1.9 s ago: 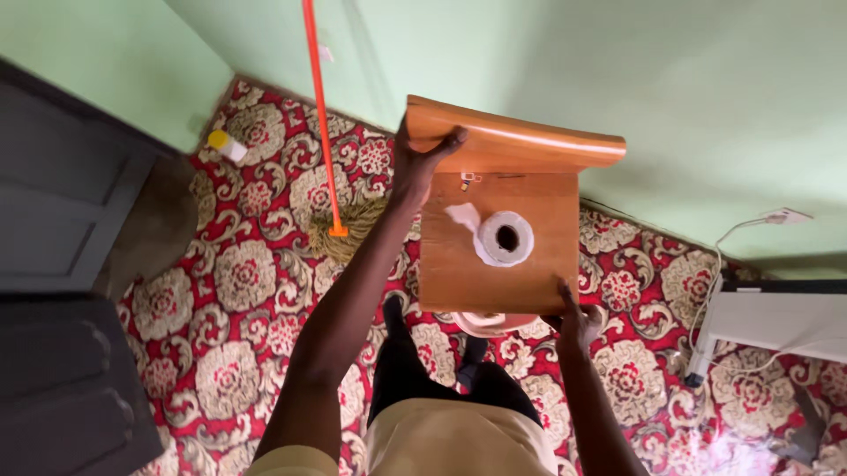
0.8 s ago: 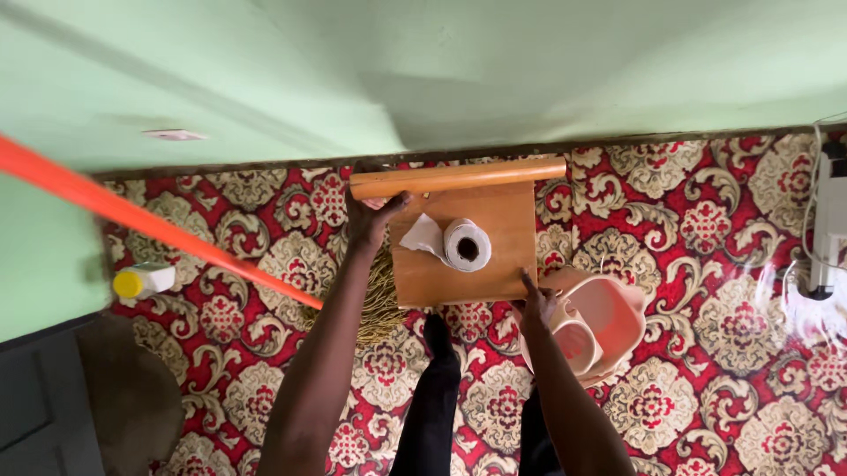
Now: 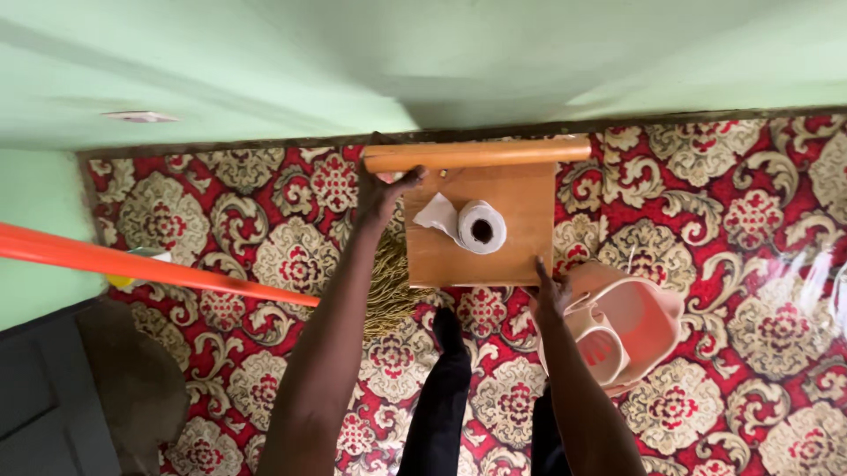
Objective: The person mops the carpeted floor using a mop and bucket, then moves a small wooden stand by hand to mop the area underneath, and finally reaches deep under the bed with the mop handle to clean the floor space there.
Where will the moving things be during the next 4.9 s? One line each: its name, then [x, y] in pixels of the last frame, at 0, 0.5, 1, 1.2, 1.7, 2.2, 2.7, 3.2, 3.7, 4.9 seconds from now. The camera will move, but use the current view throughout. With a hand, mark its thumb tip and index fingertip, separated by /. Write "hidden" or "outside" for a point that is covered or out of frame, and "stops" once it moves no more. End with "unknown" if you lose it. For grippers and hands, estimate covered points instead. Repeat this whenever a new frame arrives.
small wooden stand: [479, 212] [482, 210] [492, 198] [487, 201] [485, 182] stops
string mop with orange handle: [185, 276] [185, 276] [185, 276] [185, 276] [187, 265] [296, 414] outside outside hidden outside
left hand: [425, 173]/[407, 153] [425, 178]/[404, 153] [419, 207]/[372, 173] [341, 296]/[330, 282] [213, 268]/[140, 259] [339, 374]/[328, 362] outside outside outside outside
right hand: [540, 259]/[548, 268] [540, 257]/[551, 265] [531, 274]/[558, 260] [510, 292]/[521, 283] [151, 322]/[168, 249] outside unknown

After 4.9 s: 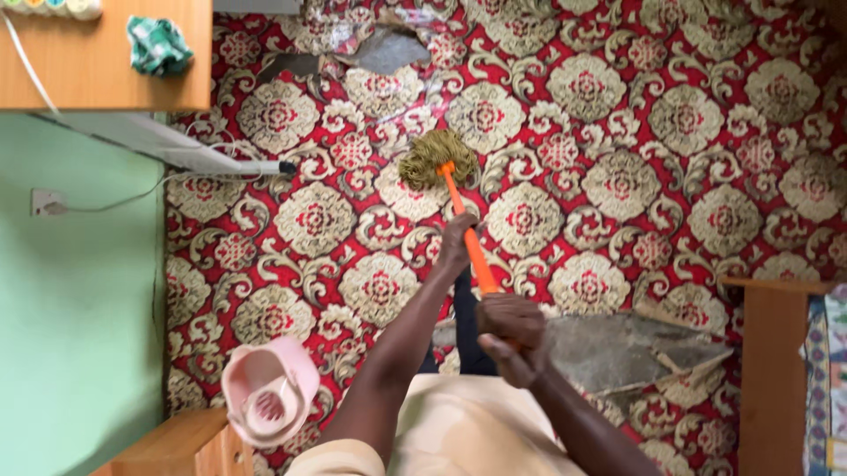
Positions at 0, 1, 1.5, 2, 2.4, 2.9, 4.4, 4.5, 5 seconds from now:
string mop with orange handle: [470, 241] [445, 171] [417, 147] [465, 184] [525, 108] [598, 171] [453, 297] [439, 277] [438, 308]
left hand: [479, 219]/[475, 226] [453, 179]/[451, 194] [441, 154]/[430, 167] [478, 201]/[473, 217] [526, 132]/[514, 137] [584, 205]/[569, 218] [472, 275]/[465, 291] [463, 257]/[455, 266] [463, 273]/[452, 279]
right hand: [483, 337]/[500, 340] [529, 194]/[548, 207] [476, 173]/[491, 195] [583, 172]/[599, 200] [567, 148]/[574, 165] [738, 185]/[740, 210] [537, 385]/[558, 404] [501, 374]/[513, 388] [513, 407]/[501, 416]

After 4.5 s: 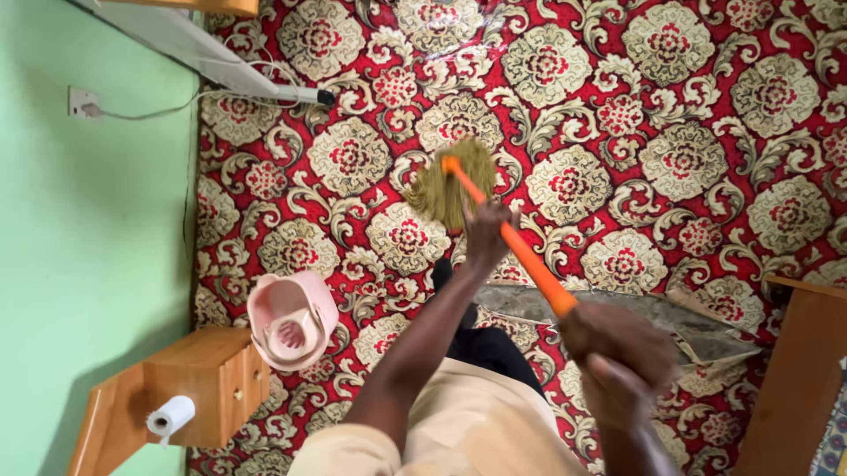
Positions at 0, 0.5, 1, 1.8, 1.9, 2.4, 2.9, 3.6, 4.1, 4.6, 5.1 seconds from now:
string mop with orange handle: [504, 230] [496, 259] [430, 370] [275, 328] [259, 360] [200, 340] [215, 372] [443, 440] [346, 370] outside outside
left hand: [519, 213]/[508, 221] [515, 231]/[501, 235] [456, 323]/[450, 334] [341, 280]/[339, 292] [330, 317]/[326, 323] [269, 288]/[277, 297] [272, 317]/[274, 329] [481, 387]/[475, 390] [381, 361]/[383, 352] [182, 448]/[203, 417] [34, 472]/[26, 455]
right hand: [591, 347]/[594, 363] [585, 381]/[564, 387] outside [251, 459]/[273, 436] outside/[258, 468] [144, 475]/[189, 471] outside outside [340, 418]/[332, 402] outside outside

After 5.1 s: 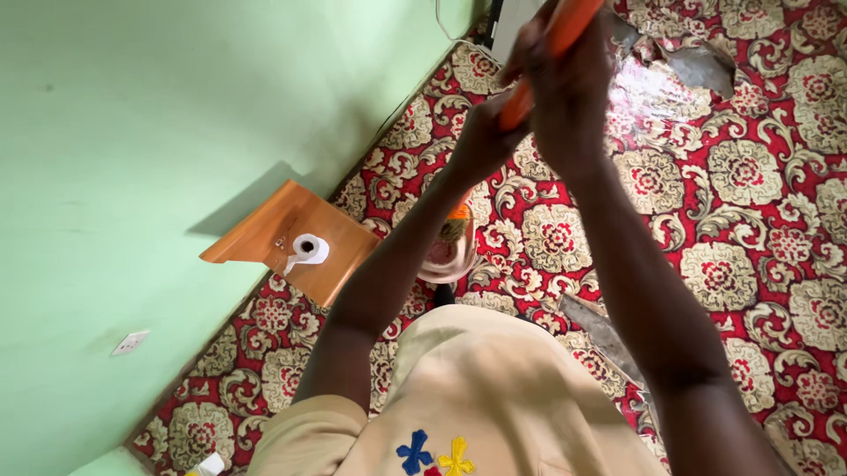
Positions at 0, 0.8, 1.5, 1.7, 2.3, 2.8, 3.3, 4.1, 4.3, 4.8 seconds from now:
string mop with orange handle: [510, 119] [468, 180] [480, 142] [461, 168] [466, 166] [470, 156] [461, 184] [468, 135] [466, 133] [477, 128]
left hand: [535, 116]/[530, 103] [472, 190]/[466, 184] [498, 151]/[490, 158] [471, 178]/[468, 168] [467, 191]/[464, 178] [477, 176]/[477, 163] [459, 199]/[460, 179] [480, 159]/[470, 153] [477, 143]/[464, 131] [491, 133]/[471, 105]
right hand: [531, 40]/[541, 35] [446, 159]/[456, 171] [472, 82]/[475, 103] [439, 146]/[443, 159] [450, 131]/[466, 148] [455, 118]/[465, 133] [443, 174]/[448, 182] [476, 68]/[489, 50] [448, 120]/[450, 107] [468, 63]/[467, 56]

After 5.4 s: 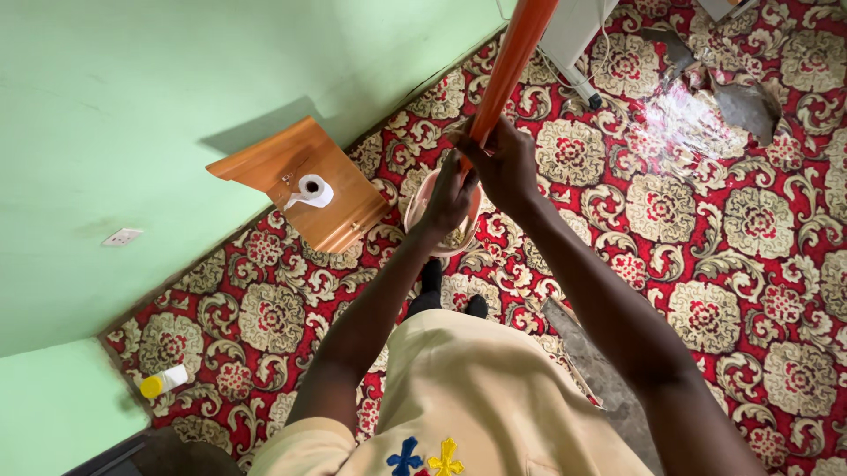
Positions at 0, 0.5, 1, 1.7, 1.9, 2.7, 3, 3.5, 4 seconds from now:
string mop with orange handle: [468, 159] [485, 163] [482, 166] [465, 133] [457, 117] [469, 135] [489, 151] [467, 144] [458, 107]
left hand: [483, 168]/[475, 143] [505, 183]/[480, 196] [497, 174]/[483, 187] [473, 162]/[471, 174] [469, 152]/[461, 166] [481, 167]/[470, 176] [491, 170]/[485, 170] [476, 155]/[468, 171] [473, 134]/[471, 140]
right hand: [455, 135]/[468, 129] [492, 93]/[515, 116] [482, 93]/[499, 123] [443, 16]/[475, 53] outside/[458, 20] [457, 28]/[479, 56] [487, 61]/[513, 96] [438, 74]/[444, 82] outside/[463, 14]

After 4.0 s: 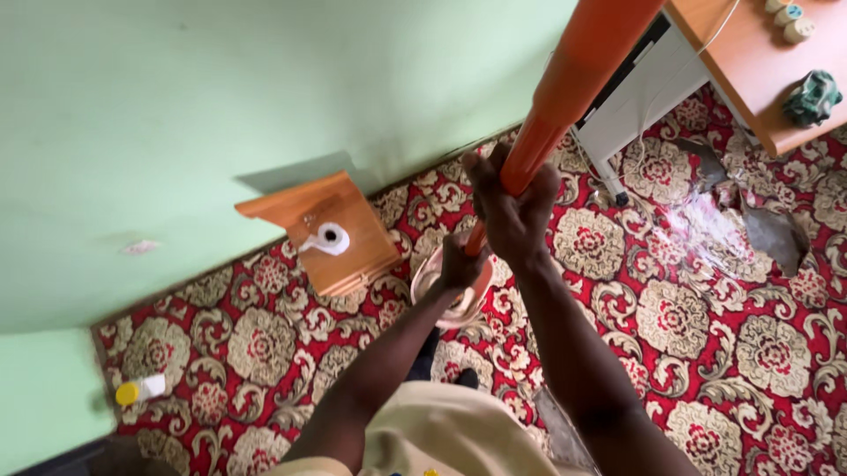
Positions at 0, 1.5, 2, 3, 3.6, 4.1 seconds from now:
string mop with orange handle: [478, 238] [515, 257] [570, 340] outside outside outside
left hand: [490, 246]/[486, 249] [490, 286]/[499, 274] [549, 337]/[549, 329] outside outside outside
right hand: [477, 160]/[495, 198] [508, 245]/[507, 261] [624, 337]/[611, 338] outside outside outside

